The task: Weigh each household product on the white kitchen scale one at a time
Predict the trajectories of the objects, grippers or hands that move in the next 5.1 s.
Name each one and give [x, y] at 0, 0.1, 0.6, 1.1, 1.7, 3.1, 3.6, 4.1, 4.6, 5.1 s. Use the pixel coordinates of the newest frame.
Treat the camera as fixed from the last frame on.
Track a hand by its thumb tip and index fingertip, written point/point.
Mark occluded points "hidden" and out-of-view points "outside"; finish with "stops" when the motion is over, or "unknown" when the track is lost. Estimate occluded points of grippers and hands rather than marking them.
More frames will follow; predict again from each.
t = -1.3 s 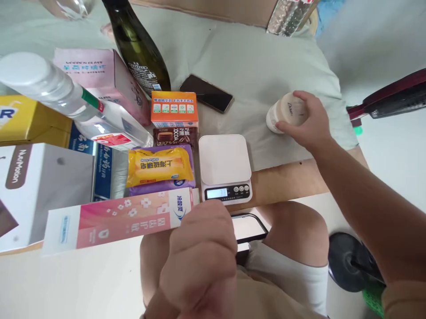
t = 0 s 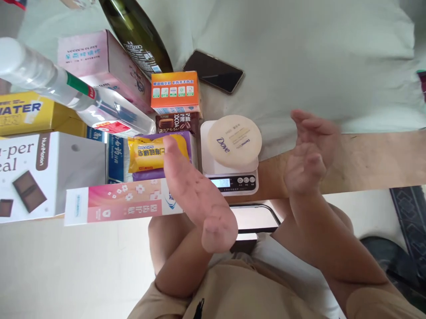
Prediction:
white Dove jar: [234, 143] [234, 143] [234, 143] [234, 143] [208, 156] [152, 69] [159, 79] stops
yellow wrapped soap bar: [152, 153] [152, 153] [152, 153] [152, 153] [152, 153] [152, 153] [151, 159] [172, 145] [221, 156] [239, 157]
left hand: [209, 223]/[187, 157] [211, 221]/[194, 160] [228, 228]/[209, 154] unknown
right hand: [309, 156]/[296, 126] [305, 157]/[295, 126] [295, 155]/[290, 127] [247, 162]/[259, 128] [217, 170]/[225, 130] [154, 93]/[148, 45] [166, 178]/[161, 156] [195, 155]/[189, 141] [246, 165]/[245, 149] [265, 156]/[263, 140]

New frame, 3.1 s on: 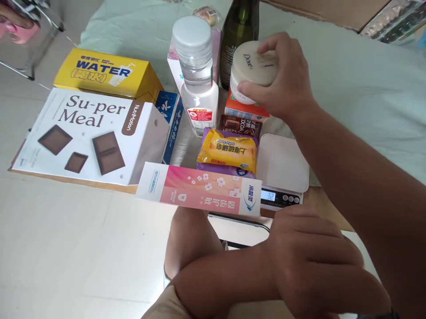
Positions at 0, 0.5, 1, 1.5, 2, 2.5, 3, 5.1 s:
white Dove jar: [253, 73] [253, 82] stops
yellow wrapped soap bar: [228, 152] [228, 150] [263, 143] [300, 167] [345, 173] [345, 173] [352, 173] [317, 199]
pink toothpaste box: [199, 190] [199, 190] [199, 190] [199, 190] [199, 190] [199, 190] [199, 190] [213, 189]
left hand: outside/[377, 300] outside/[352, 305] outside/[347, 286] [356, 242]/[324, 230] [326, 203]/[325, 152] [324, 194]/[334, 157] [336, 217]/[365, 192] unknown
right hand: [242, 92]/[257, 52] [240, 172]/[238, 150] [272, 158]/[273, 144] [307, 181]/[311, 165] [335, 177]/[336, 163] [318, 176]/[324, 157] [319, 175]/[324, 162] [246, 208]/[248, 193]

